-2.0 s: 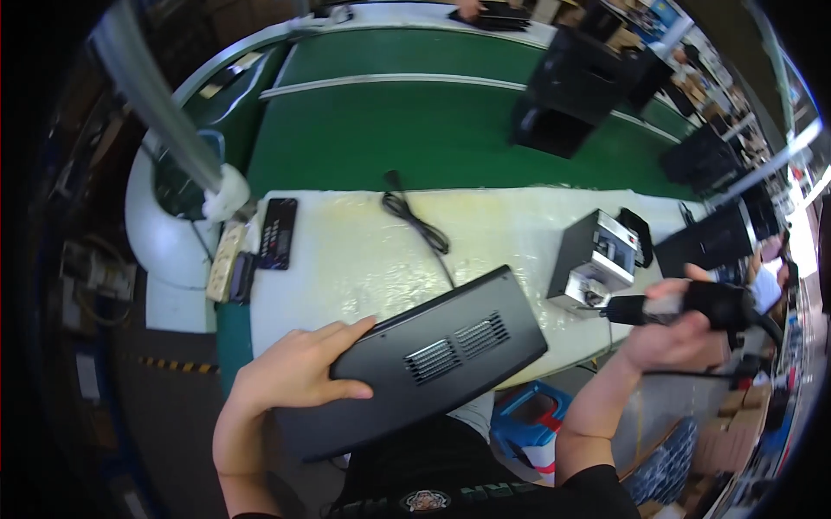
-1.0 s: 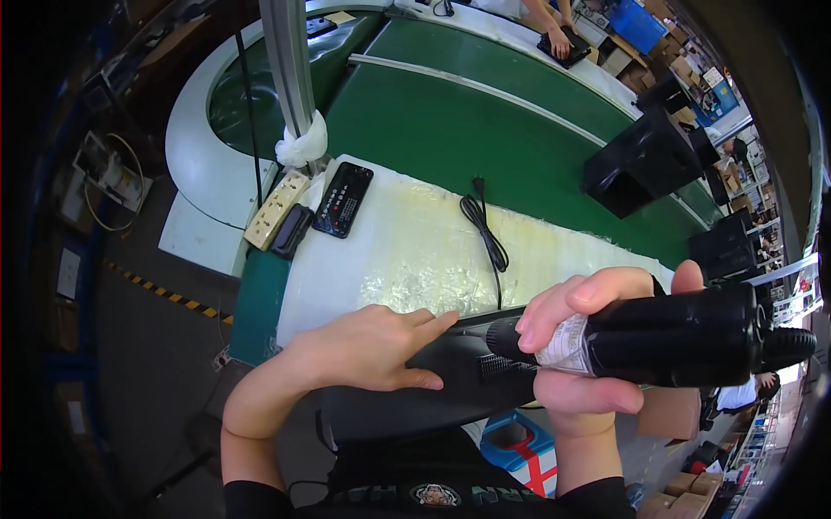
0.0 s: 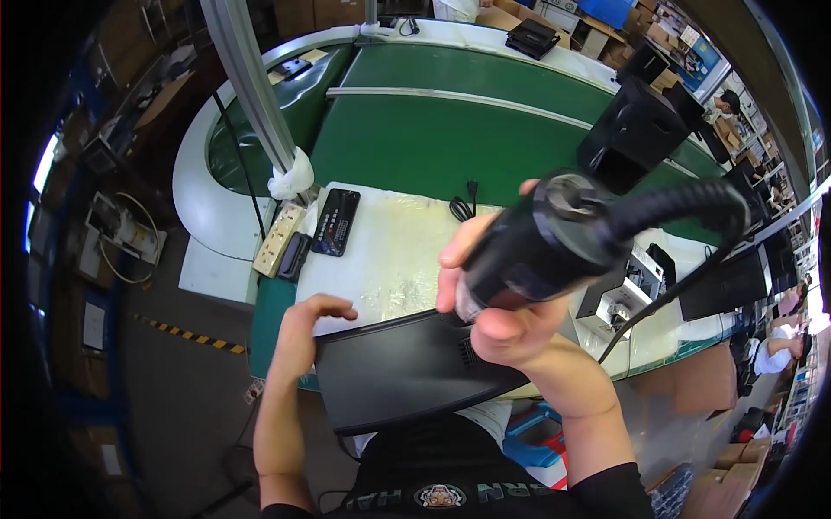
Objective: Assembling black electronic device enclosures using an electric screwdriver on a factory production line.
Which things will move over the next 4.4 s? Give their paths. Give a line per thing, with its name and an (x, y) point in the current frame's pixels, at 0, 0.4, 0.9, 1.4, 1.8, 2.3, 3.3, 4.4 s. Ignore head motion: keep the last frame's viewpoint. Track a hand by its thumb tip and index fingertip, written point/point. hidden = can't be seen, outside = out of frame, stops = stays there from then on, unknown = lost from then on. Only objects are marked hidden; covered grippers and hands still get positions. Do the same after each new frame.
black device enclosure with power cord: (422, 370) (418, 366) (522, 318) (598, 315) (596, 311) (593, 312) (566, 305) (505, 292)
black corded electric screwdriver: (526, 253) (579, 261) (703, 318) (742, 315) (803, 194) (800, 184) (782, 295) (710, 262)
left hand: (313, 305)/(348, 308) (294, 316)/(322, 340) (454, 195)/(445, 191) (633, 286)/(626, 227) (640, 283)/(624, 231) (633, 285)/(622, 229) (506, 186)/(525, 217) (498, 269)/(477, 259)
right hand: (487, 337)/(528, 171) (623, 323)/(597, 194) (706, 318)/(718, 311) (762, 332)/(760, 292) unknown

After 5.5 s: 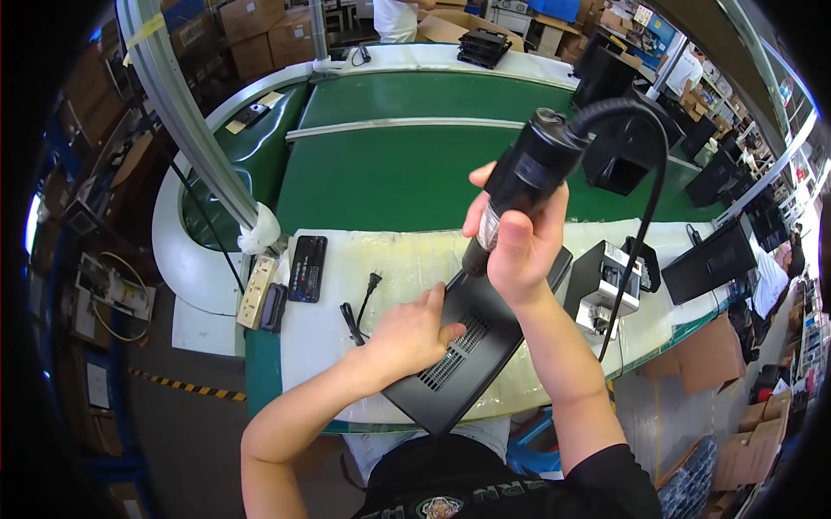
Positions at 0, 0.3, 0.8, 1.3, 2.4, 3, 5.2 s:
black device enclosure with power cord: (470, 340) (478, 316) (477, 316) (477, 319) (475, 326) (477, 312) (493, 259)
black corded electric screwdriver: (517, 188) (700, 287) (658, 311) (580, 318) (537, 297) (664, 315) (640, 338)
left hand: (458, 328)/(436, 290) (387, 380)/(366, 357) (396, 371)/(373, 344) (413, 368)/(393, 344) (417, 366)/(394, 340) (385, 368)/(373, 337) (453, 339)/(434, 306)
right hand: (525, 226)/(519, 163) (720, 289)/(718, 247) (666, 308)/(677, 297) (618, 370)/(622, 219) (544, 365)/(563, 202) (666, 314)/(687, 307) (673, 333)/(666, 294)

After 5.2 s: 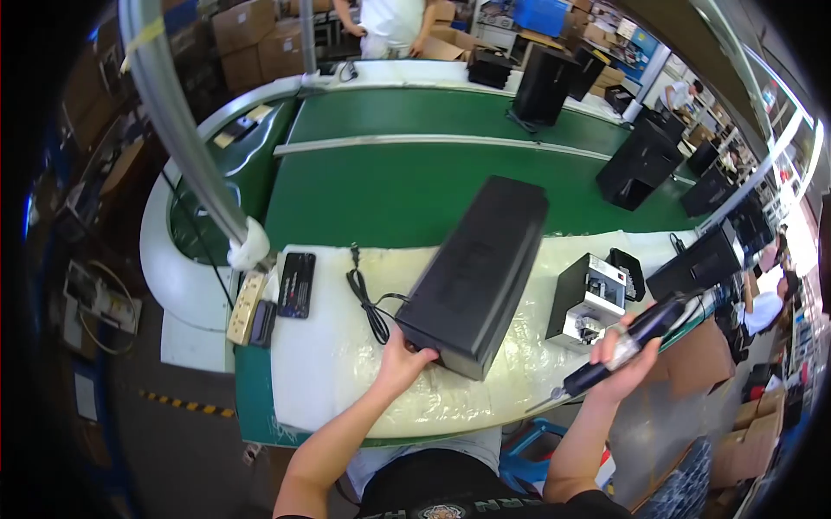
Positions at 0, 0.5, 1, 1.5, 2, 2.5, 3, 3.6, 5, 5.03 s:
black device enclosure with power cord: (478, 275) (452, 173) (467, 138) stops
black corded electric screwdriver: (626, 346) (511, 380) (516, 370) (515, 374) (506, 360) (524, 308) stops
black device enclosure with power cord: (699, 263) (699, 263) (699, 263) (699, 263) (699, 263) (699, 263) (699, 263) (697, 268) (713, 361) (720, 359)
left hand: (441, 355)/(421, 323) (503, 215)/(520, 214) (485, 121)/(493, 121) (423, 309)/(427, 306) (411, 367)/(418, 366) (405, 366)/(415, 364) (408, 370)/(416, 368) (405, 379)/(408, 374) (696, 410)/(715, 391) (698, 412)/(719, 391)
right hand: (658, 340)/(650, 304) (508, 372)/(494, 361) (509, 359)/(491, 358) (511, 360)/(494, 357) (491, 348)/(490, 338) (429, 388)/(435, 370) (600, 380)/(608, 370) (732, 252)/(733, 253) (693, 454)/(714, 426) (695, 455)/(718, 426)

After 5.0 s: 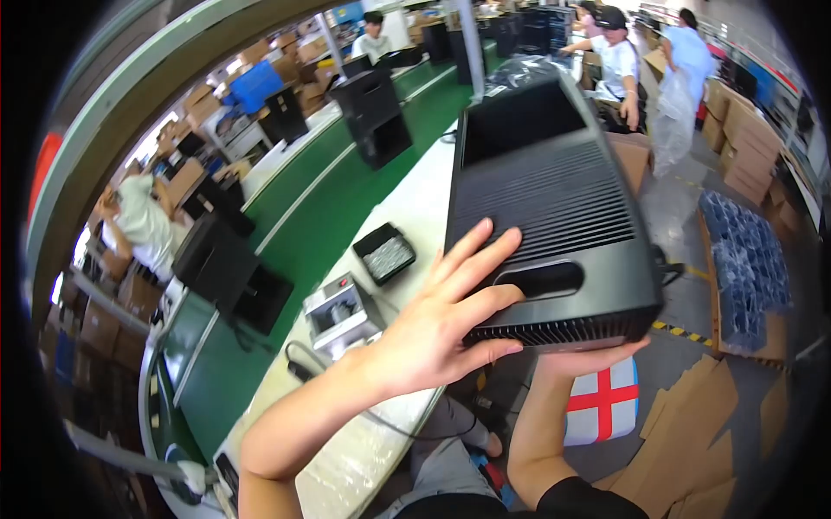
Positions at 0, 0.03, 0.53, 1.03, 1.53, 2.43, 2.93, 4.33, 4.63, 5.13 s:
black device enclosure with power cord: (545, 214) (545, 206) (230, 412) (281, 460) (272, 461) (278, 462) (287, 437) stops
left hand: (512, 349)/(518, 296) (501, 363)/(505, 306) outside outside (283, 487)/(260, 459) outside (317, 514)/(282, 501) outside/(275, 502) (287, 517)/(274, 502) (274, 495)/(264, 481)
right hand: (644, 335)/(639, 275) (643, 340)/(638, 278) (343, 506)/(300, 415) (339, 475)/(322, 458) (343, 473)/(334, 466) (332, 480)/(316, 470) (303, 502)/(287, 487) (351, 516)/(331, 513) (333, 515)/(313, 507) (321, 513)/(304, 508)

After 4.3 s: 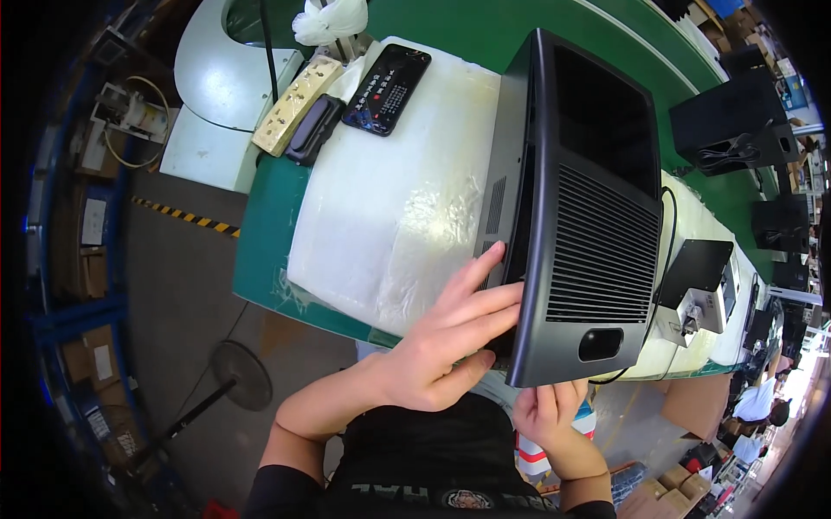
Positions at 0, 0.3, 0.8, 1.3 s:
black device enclosure with power cord: (578, 208) (576, 210) (587, 227) (582, 216)
left hand: (479, 347)/(525, 304) (468, 313)/(517, 297) (504, 264)/(543, 247) (506, 274)/(539, 257)
right hand: (526, 394)/(533, 381) (517, 373)/(528, 352) (499, 347)/(515, 336) (501, 353)/(510, 339)

